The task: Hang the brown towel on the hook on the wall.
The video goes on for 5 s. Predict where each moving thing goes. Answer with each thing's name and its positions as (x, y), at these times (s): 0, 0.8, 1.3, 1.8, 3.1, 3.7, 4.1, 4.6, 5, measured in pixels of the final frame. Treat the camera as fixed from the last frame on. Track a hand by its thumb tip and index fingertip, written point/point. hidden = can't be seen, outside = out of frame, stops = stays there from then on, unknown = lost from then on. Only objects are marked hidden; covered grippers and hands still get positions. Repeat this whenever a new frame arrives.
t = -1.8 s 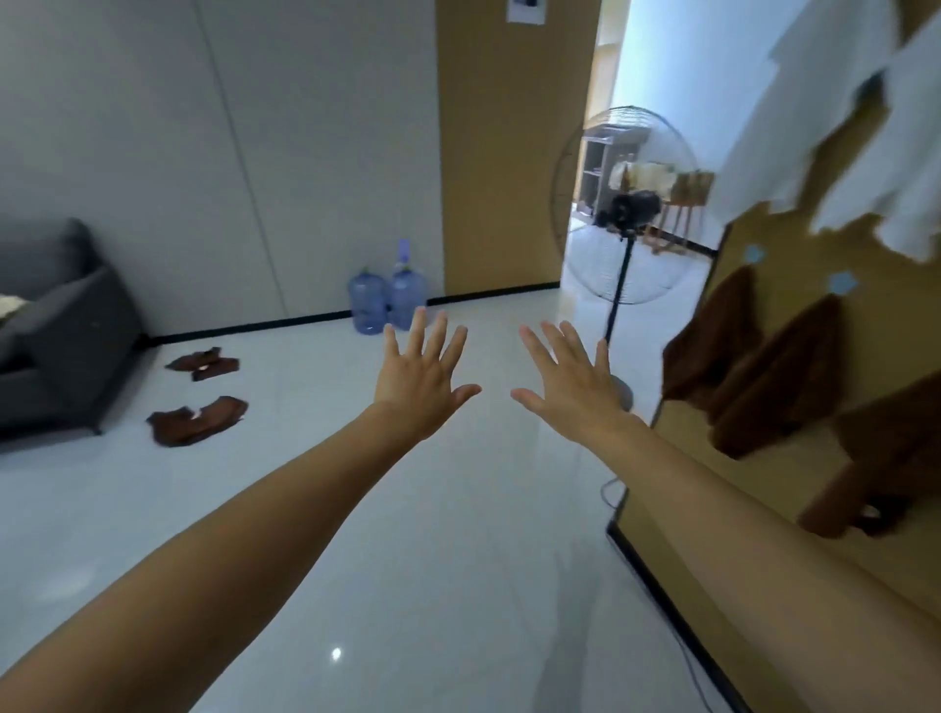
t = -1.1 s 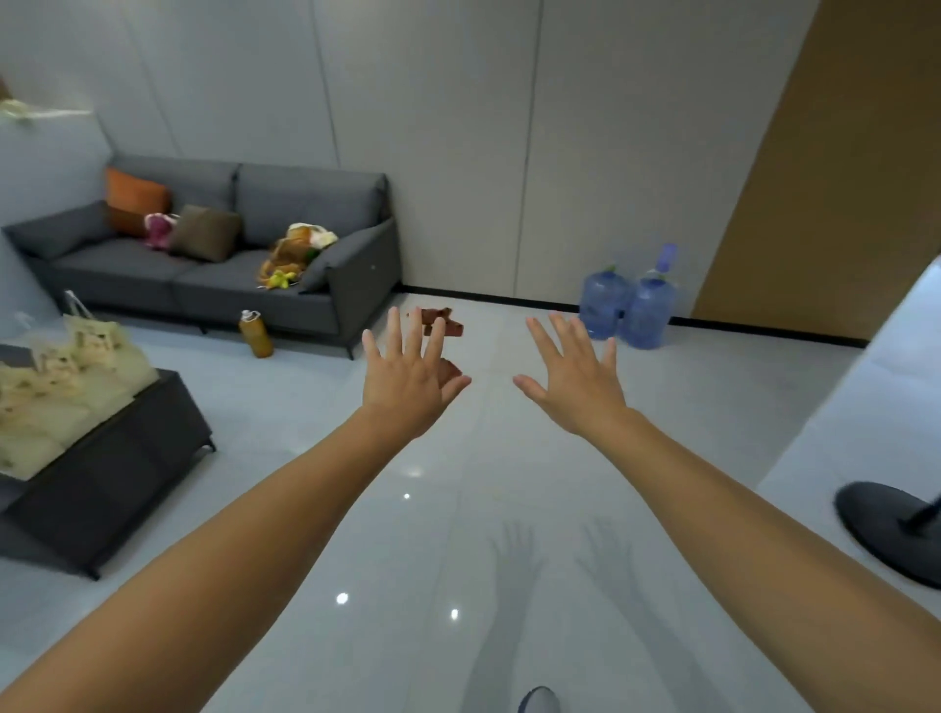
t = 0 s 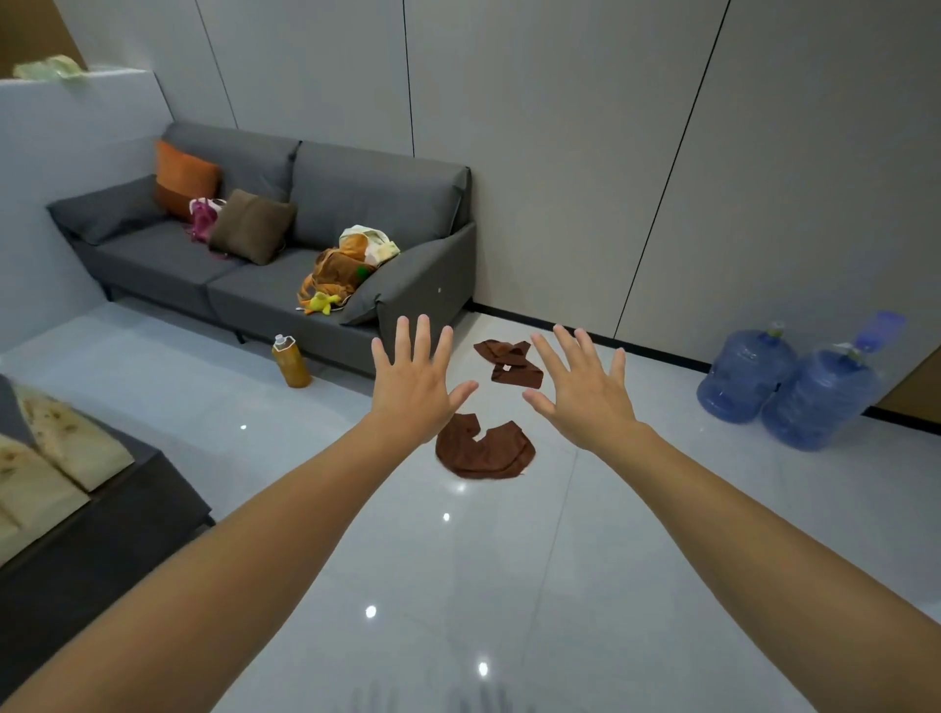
brown towel: (485, 453) (485, 453) (485, 453) (485, 453) (485, 453) (485, 453) (485, 436) (477, 425) (480, 423)
left hand: (475, 375)/(446, 319) (485, 267)/(468, 244) (473, 288)/(463, 272) (460, 356)/(453, 339) (473, 442)/(476, 429) (475, 449)/(478, 436) (484, 427)/(484, 432) (482, 394)/(488, 404) (484, 396)/(488, 401)
right hand: (523, 384)/(538, 328) (513, 279)/(522, 255) (495, 300)/(505, 281) (472, 368)/(480, 351) (485, 458)/(489, 449) (495, 467)/(497, 467) (493, 412)/(494, 414) (488, 395)/(489, 394) (493, 390)/(491, 392)

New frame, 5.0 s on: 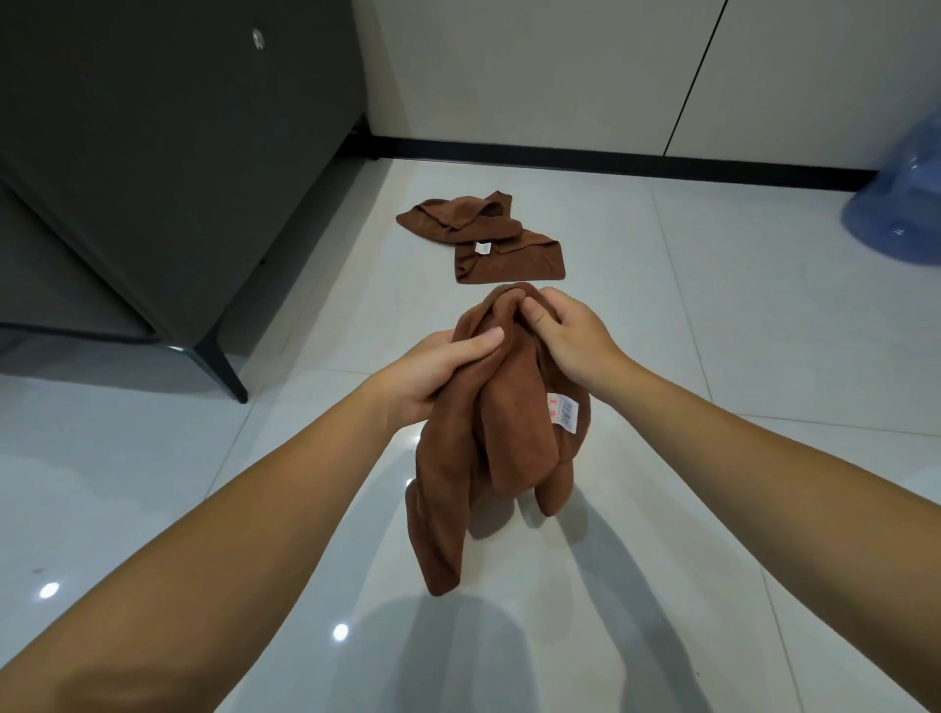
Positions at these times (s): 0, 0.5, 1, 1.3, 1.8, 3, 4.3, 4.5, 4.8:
brown towel: (493, 419) (488, 420) (493, 414) (517, 404) (518, 384) (543, 398) (533, 391) (533, 395) (520, 380)
left hand: (500, 327)/(511, 342) (461, 282)/(512, 300) (495, 306)/(500, 324) (519, 299)/(551, 333) (474, 302)/(492, 302) (452, 331)/(438, 338) (399, 292)/(382, 302) (396, 284)/(380, 299) (367, 250)/(362, 257)
right hand: (522, 296)/(512, 307) (492, 298)/(500, 302) (544, 256)/(522, 276) (517, 259)/(513, 277) (546, 273)/(554, 265) (628, 253)/(615, 250) (651, 267)/(645, 266) (649, 261)/(651, 260) (650, 248)/(654, 271)

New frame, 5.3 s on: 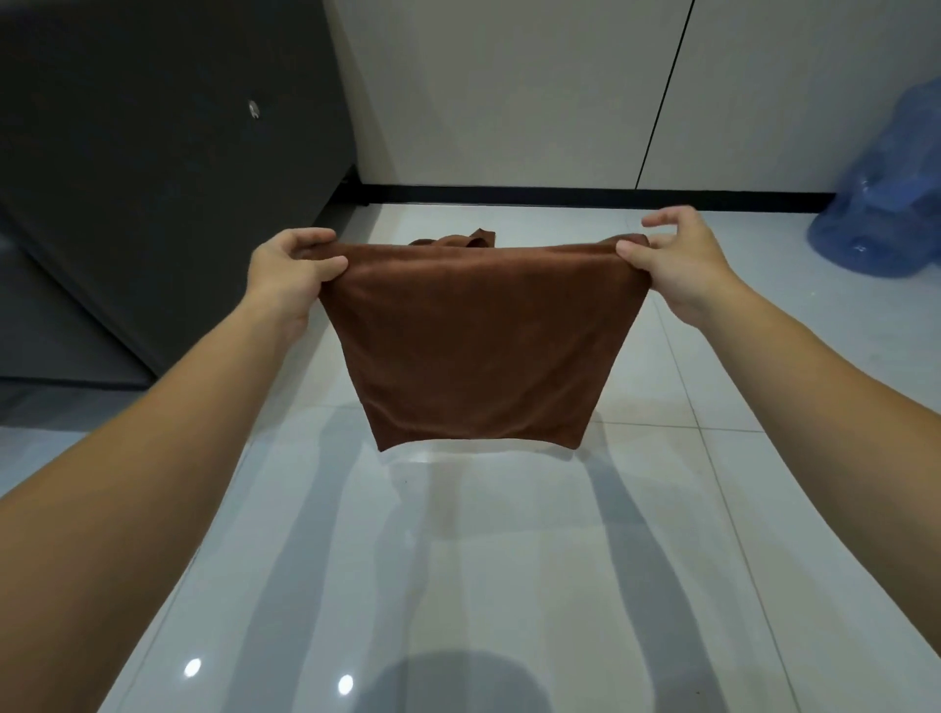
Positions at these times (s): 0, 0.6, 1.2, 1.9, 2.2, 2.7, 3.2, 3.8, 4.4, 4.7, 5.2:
brown towel: (484, 341) (473, 343) (486, 279) hidden hidden hidden hidden hidden hidden hidden hidden
left hand: (347, 258)/(334, 230) (345, 266)/(348, 243) (339, 171)/(339, 173) unknown
right hand: (618, 242)/(638, 222) (594, 250)/(589, 240) (631, 159)/(624, 165) unknown

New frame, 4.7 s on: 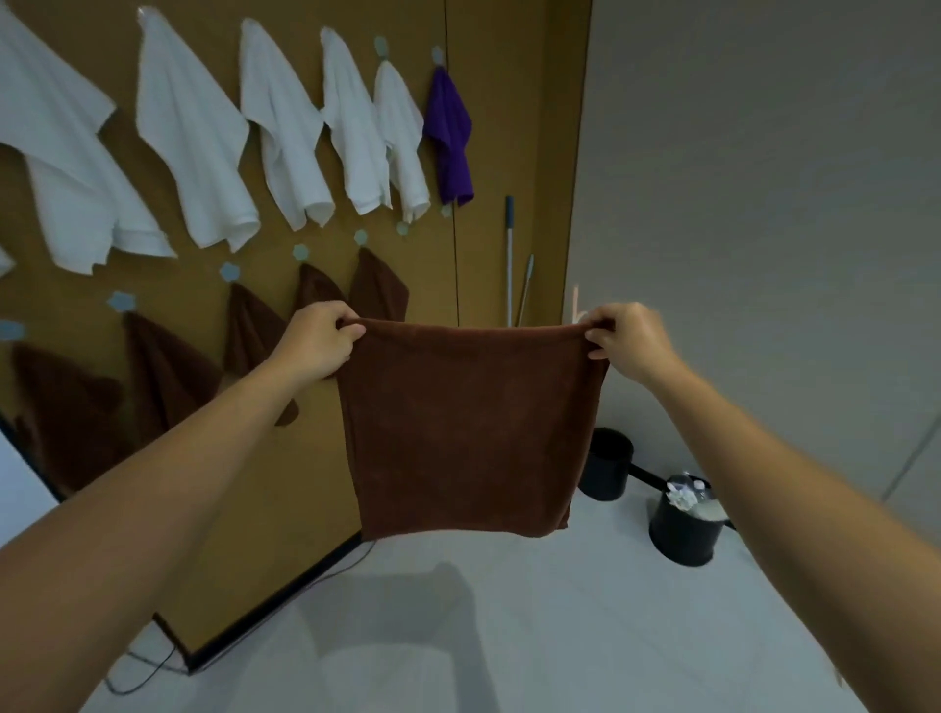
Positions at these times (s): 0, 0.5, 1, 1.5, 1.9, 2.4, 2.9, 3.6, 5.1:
brown towel: (468, 426) (488, 336) (483, 295) (462, 282) (450, 277) (430, 277) (414, 273) (422, 285) (417, 284)
left hand: (362, 321)/(365, 332) (406, 265)/(420, 270) (449, 242)/(440, 245) (430, 240)/(432, 234) (413, 250)/(427, 246) (402, 252)/(406, 234) (392, 251)/(390, 233) (415, 261)/(401, 254) (405, 261)/(396, 256)
right hand: (594, 333)/(582, 330) (564, 263)/(551, 264) (509, 235)/(520, 244) (482, 237)/(484, 238) (469, 233)/(463, 234) (445, 243)/(428, 236) (428, 243)/(410, 234) (414, 244)/(410, 243) (414, 248)/(412, 246)

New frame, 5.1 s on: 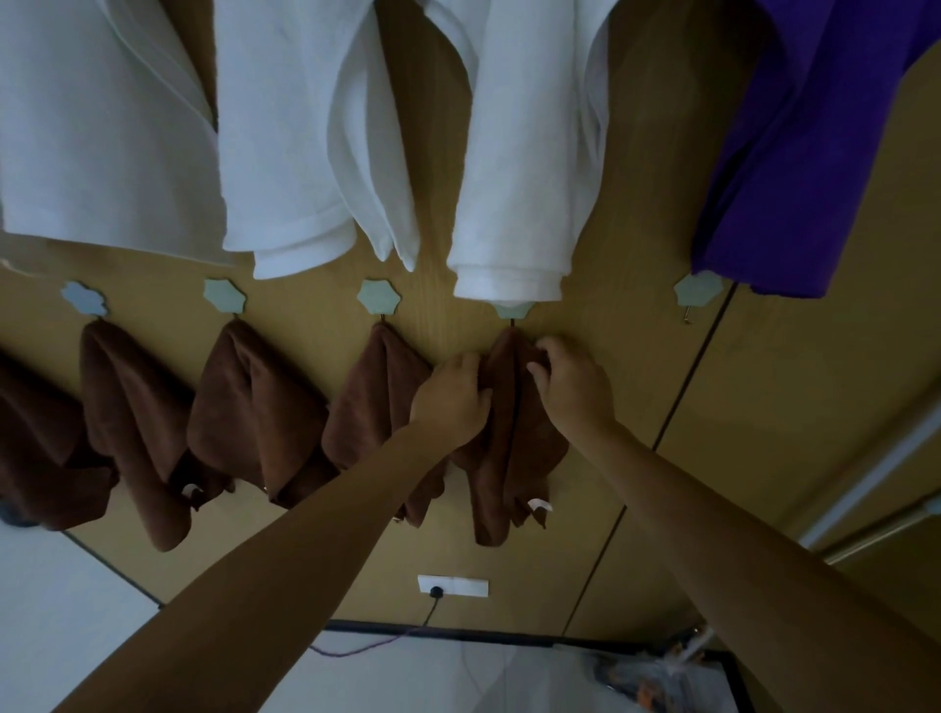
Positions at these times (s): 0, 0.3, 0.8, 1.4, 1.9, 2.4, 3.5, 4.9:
brown towel: (509, 434) (510, 435) (512, 439) (506, 462) (506, 462) (506, 462) (506, 462) hidden
left hand: (485, 382)/(478, 357) (490, 367)/(504, 324) (497, 383)/(492, 338) (484, 397)/(468, 329) (459, 434)/(443, 360) (424, 554)/(369, 453) unknown
right hand: (533, 358)/(538, 346) (528, 362)/(517, 325) (529, 368)/(534, 346) (529, 383)/(554, 337) (513, 432)/(544, 363) (484, 539)/(504, 432) unknown

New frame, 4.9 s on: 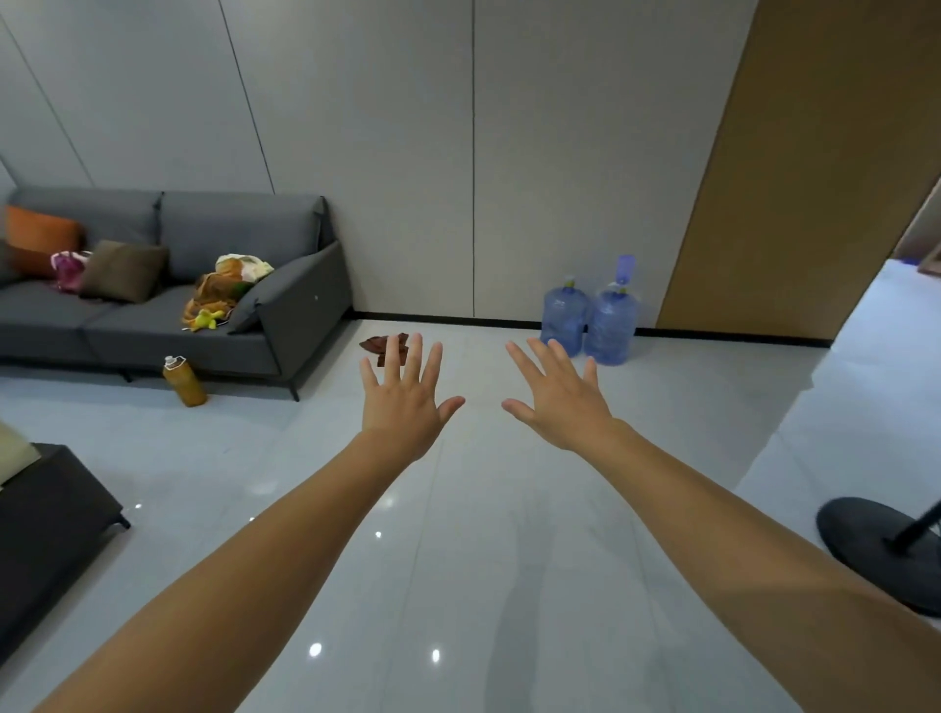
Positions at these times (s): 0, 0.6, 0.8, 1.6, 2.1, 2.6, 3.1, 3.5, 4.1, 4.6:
left hand: (462, 391)/(435, 337) (428, 280)/(410, 251) (430, 255)/(413, 231) (374, 210)/(361, 196) (364, 206)/(354, 194) (367, 212)/(358, 204) (363, 253)/(357, 245) (375, 292)/(370, 282) (387, 319)/(383, 310) (393, 327)/(389, 319)
right hand: (505, 394)/(514, 336) (453, 277)/(457, 245) (450, 255)/(452, 228) (391, 215)/(391, 198) (380, 212)/(382, 198) (378, 215)/(379, 203) (371, 258)/(375, 248) (381, 295)/(384, 284) (392, 325)/(397, 314) (400, 339)/(404, 330)

